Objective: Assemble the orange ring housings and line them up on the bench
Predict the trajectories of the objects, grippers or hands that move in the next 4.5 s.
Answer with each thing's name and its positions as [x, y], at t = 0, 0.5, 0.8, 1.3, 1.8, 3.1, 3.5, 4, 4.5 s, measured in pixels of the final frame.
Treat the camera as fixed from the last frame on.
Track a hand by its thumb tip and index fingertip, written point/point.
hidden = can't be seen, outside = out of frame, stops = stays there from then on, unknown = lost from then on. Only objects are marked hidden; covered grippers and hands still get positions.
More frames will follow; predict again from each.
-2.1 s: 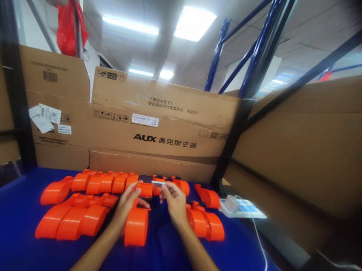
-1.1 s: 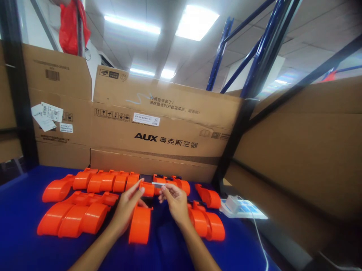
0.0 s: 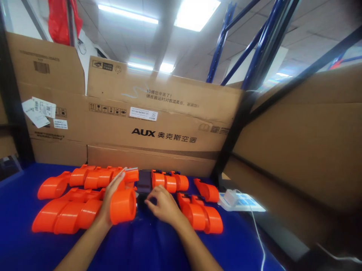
orange ring housing: [140, 212] [137, 210] [135, 209] [142, 217] [138, 217] stops
glossy black roller: [150, 199] [151, 197] [158, 179] [149, 185] [145, 184] stops
small blue plastic side piece: hidden hidden hidden hidden [166, 198] [161, 183] [156, 187] [153, 189] [152, 186]
right hand: [147, 201]/[147, 201] [151, 199]/[151, 196] [162, 184]/[160, 180] [156, 189]/[153, 184] [165, 198]/[162, 195] [158, 185]/[159, 181] [154, 188]/[156, 185] [153, 193]/[154, 196] [159, 186]/[157, 188]

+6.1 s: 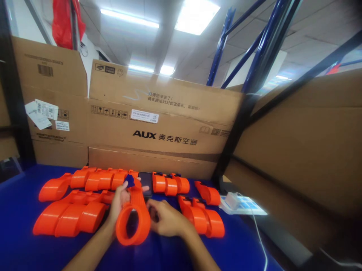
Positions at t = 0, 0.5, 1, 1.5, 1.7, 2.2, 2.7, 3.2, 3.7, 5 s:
orange ring housing: hidden [143, 231] [141, 223] [158, 210] [157, 210] [155, 206] [145, 195] [142, 194] [143, 194] [157, 184]
small blue plastic side piece: hidden [145, 194] [139, 187] [143, 190] [143, 190] [142, 194] hidden hidden hidden hidden
blue plastic side cover: hidden [164, 202] [155, 199] [155, 191] [154, 190] [158, 193] [154, 198] [155, 200] [154, 200] [147, 171]
right hand: [152, 222]/[148, 215] [164, 188]/[167, 188] [155, 191]/[154, 190] [158, 193]/[158, 185] [157, 193]/[157, 185] [155, 196]/[156, 183] [149, 208]/[153, 187] [149, 209]/[151, 188] [149, 210]/[151, 188] [167, 189]/[170, 179]

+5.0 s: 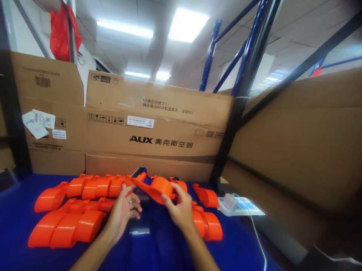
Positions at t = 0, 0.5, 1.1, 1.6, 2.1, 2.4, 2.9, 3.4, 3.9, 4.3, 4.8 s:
orange ring housing: [154, 189] [199, 185] [194, 189] [191, 190] stops
orange ring housing: [129, 181] [129, 181] [129, 181] [129, 181] [128, 185] [129, 185] [130, 175] [148, 190] [133, 195] [120, 195] [120, 196]
left hand: [127, 186]/[137, 187] [145, 199]/[148, 204] [148, 202]/[150, 209] [149, 204]/[150, 202] [129, 192]/[134, 182] [130, 192]/[135, 182] [133, 186]/[137, 172] [150, 206]/[156, 183] [134, 180]/[138, 180] [120, 174]/[132, 181] [120, 175]/[130, 184]
right hand: [163, 193]/[166, 183] [196, 172]/[205, 181] [190, 181]/[198, 187] [189, 178]/[195, 180] [149, 184]/[148, 193] [154, 184]/[153, 195] [152, 186]/[151, 185] [157, 181]/[154, 179] [146, 189]/[142, 189] [142, 203]/[138, 199] [137, 198]/[136, 200]

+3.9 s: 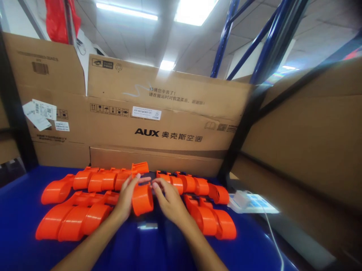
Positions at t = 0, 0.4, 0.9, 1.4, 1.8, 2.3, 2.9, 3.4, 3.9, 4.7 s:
orange ring housing: [142, 193] [129, 193] [129, 193] [146, 204] [146, 205] [148, 207] [147, 205] [141, 203] [143, 206] [147, 211]
silver metal blade: hidden hidden hidden [162, 173] [162, 173] [160, 175] [158, 173] [148, 170] hidden hidden
glossy black roller: hidden hidden hidden hidden hidden hidden hidden hidden [153, 199] [155, 178]
left hand: [141, 174]/[145, 175] [126, 168]/[139, 176] [126, 170]/[137, 179] [143, 178]/[144, 176] [144, 178]/[148, 179] [145, 180]/[148, 178] [144, 179]/[148, 177] [143, 176]/[149, 180] unknown
right hand: [154, 185]/[149, 184] [149, 197]/[145, 193] [143, 193]/[143, 194] [168, 173]/[165, 175] [169, 174]/[167, 176] [167, 175]/[165, 176] [169, 175]/[164, 175] [159, 183]/[154, 181] [154, 201]/[154, 198] [159, 184]/[158, 174]

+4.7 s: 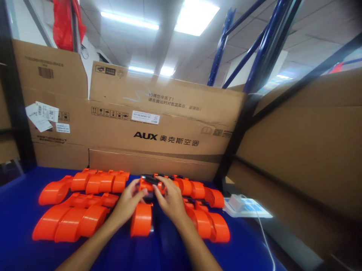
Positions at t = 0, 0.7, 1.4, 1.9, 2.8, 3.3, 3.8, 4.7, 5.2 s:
glossy black roller: [152, 181] [145, 180] [146, 181] [148, 186] [145, 182] [143, 181] [141, 179] [144, 181] [145, 182]
left hand: [147, 188]/[145, 179] [146, 187]/[144, 183] [147, 189]/[146, 183] [149, 191]/[149, 187] [145, 187]/[144, 184] [144, 186]/[142, 181] [143, 184]/[141, 180] [146, 186]/[146, 182] [147, 187]/[147, 184]
right hand: [156, 186]/[155, 176] [168, 182]/[165, 184] [175, 206]/[171, 201] [159, 198]/[159, 194] outside unknown

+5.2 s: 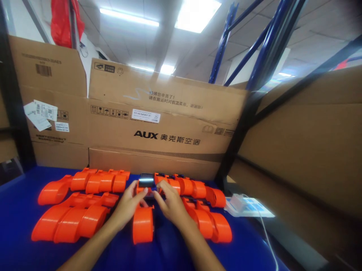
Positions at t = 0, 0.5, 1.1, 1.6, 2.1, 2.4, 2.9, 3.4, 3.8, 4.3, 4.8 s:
orange ring housing: [144, 217] [144, 218] [146, 226] [139, 216] [139, 218] [140, 224] [139, 222] [153, 209] [154, 207] [150, 203] [138, 188]
small blue plastic side piece: [156, 188] [154, 189] [155, 190] [143, 184] [142, 184] [146, 188] [134, 183] [139, 184] [139, 183] [138, 185] hidden
blue plastic side cover: hidden hidden hidden hidden [163, 216] [164, 207] [158, 200] [153, 182] [152, 183] [154, 189] [151, 195]
left hand: [148, 187]/[148, 183] [149, 189]/[148, 183] [154, 197]/[154, 182] [146, 184]/[148, 182] [144, 184]/[146, 183] [147, 189]/[154, 187] [139, 183]/[150, 179] [141, 186]/[140, 179] [142, 186]/[140, 179] [141, 187]/[139, 174] [143, 186]/[138, 178]
right hand: [155, 191]/[156, 194] [153, 191]/[155, 196] [159, 184]/[156, 180] [159, 187]/[159, 193] [172, 219]/[166, 215] [173, 200]/[169, 196] [159, 187]/[157, 186] [158, 189]/[158, 180] [158, 190]/[157, 182] [155, 197]/[155, 181] [150, 204]/[150, 182]

